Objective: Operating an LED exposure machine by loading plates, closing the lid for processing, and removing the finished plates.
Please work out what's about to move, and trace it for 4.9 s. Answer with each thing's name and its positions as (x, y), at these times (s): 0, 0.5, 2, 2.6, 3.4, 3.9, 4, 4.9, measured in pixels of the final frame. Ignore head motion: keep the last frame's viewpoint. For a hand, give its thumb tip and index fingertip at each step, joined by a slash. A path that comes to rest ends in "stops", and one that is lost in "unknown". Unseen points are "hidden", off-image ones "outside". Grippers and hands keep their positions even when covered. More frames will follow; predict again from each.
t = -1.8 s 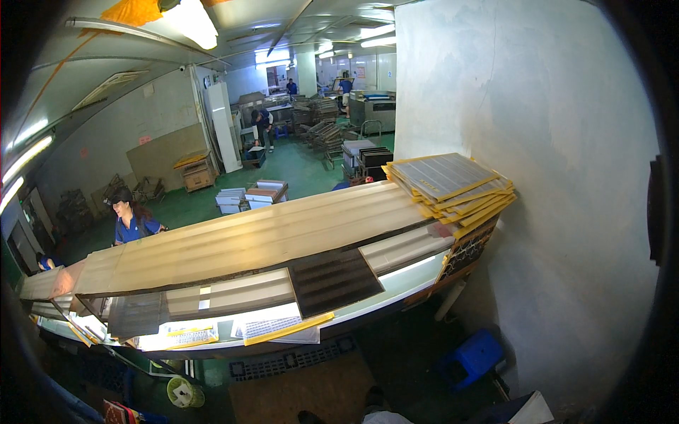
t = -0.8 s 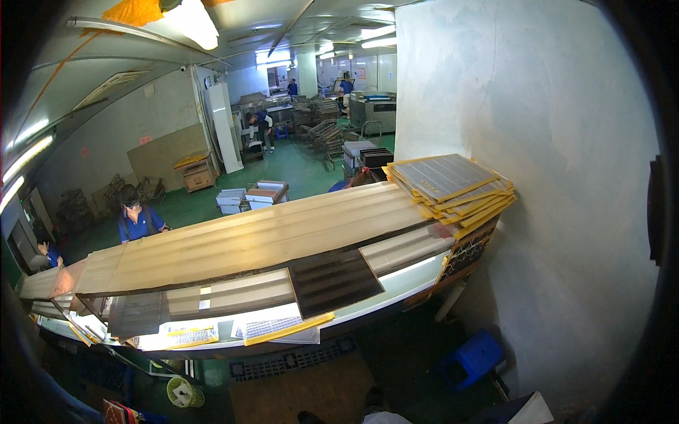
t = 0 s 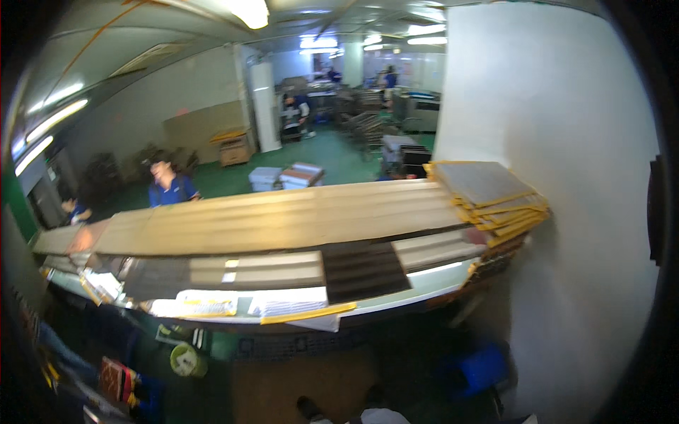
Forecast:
left hand: outside outside (268, 421)/(263, 423) outside (362, 415)/(364, 411) outside outside outside
right hand: outside outside (360, 376)/(363, 375) (383, 349)/(385, 349) (381, 350)/(384, 351) outside outside outside

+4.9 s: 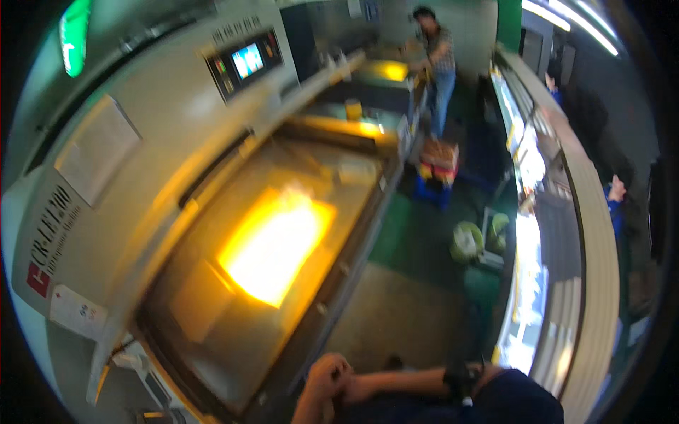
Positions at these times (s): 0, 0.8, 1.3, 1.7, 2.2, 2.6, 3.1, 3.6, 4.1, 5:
left hand: (350, 372)/(342, 370) (282, 377)/(282, 371) (245, 342)/(260, 344) (248, 350)/(260, 347) (252, 366)/(250, 365) (240, 347)/(244, 348) (255, 362)/(259, 356) (266, 365)/(270, 360) (273, 332)/(259, 310) (277, 327)/(269, 319)
right hand: (342, 408)/(337, 405) (278, 347)/(277, 355) (260, 342)/(263, 339) (268, 345)/(261, 345) (271, 348)/(265, 353) (255, 337)/(260, 337) (264, 349)/(271, 347) (258, 359)/(261, 355) (259, 237)/(251, 241) (250, 219)/(241, 220)

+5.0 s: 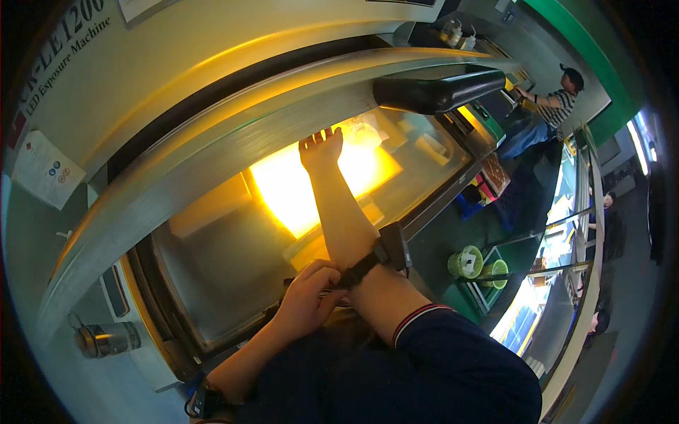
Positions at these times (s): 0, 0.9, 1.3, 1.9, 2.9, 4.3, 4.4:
left hand: (344, 292)/(339, 280) (351, 309)/(351, 295) (342, 287)/(337, 274) (343, 286)/(339, 279) (348, 289)/(348, 285) (342, 333)/(347, 328) (319, 343)/(323, 336)
right hand: (339, 128)/(324, 122) (390, 92)/(375, 70) (366, 91)/(349, 75) (371, 103)/(354, 94) (363, 108)/(347, 98) (303, 218)/(289, 218) (337, 302)/(329, 298)

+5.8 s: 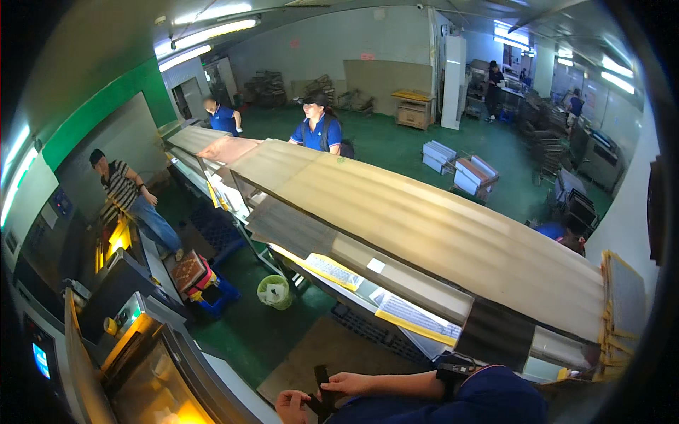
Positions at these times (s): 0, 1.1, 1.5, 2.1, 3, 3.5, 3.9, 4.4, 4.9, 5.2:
left hand: (296, 396)/(297, 397) outside/(384, 422) outside outside outside (366, 393)/(380, 389) (354, 385)/(355, 384) (322, 401)/(317, 402) outside outside
right hand: (320, 388)/(319, 396) outside outside outside outside (400, 403)/(386, 399) (438, 385)/(426, 382) outside outside outside

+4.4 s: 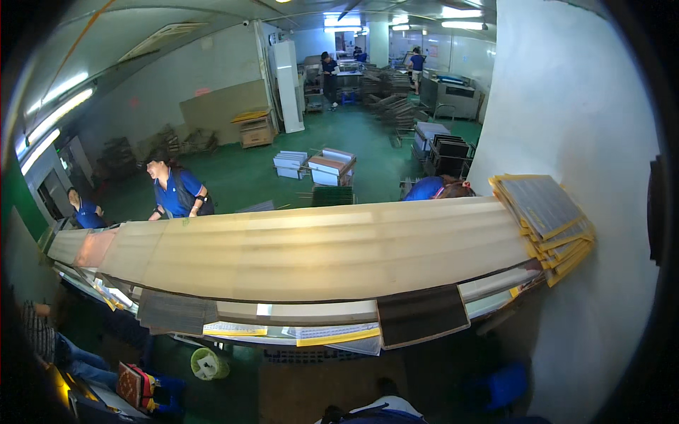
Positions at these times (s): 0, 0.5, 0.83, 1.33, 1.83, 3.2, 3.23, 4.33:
right hand: (448, 418)/(445, 419) (498, 410)/(499, 410) outside outside outside stops

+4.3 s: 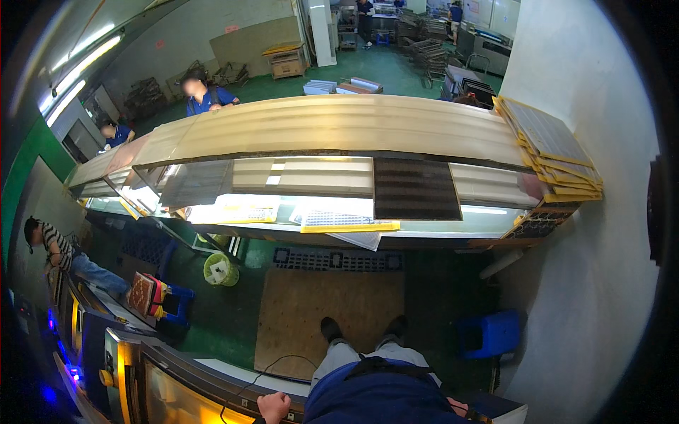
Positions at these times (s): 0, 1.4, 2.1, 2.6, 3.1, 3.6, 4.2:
right hand: (438, 406)/(446, 395) (441, 401)/(449, 394) (455, 387)/(452, 386) (393, 369)/(383, 365) (390, 368)/(384, 369) (390, 361)/(384, 357) (383, 351)/(383, 350)

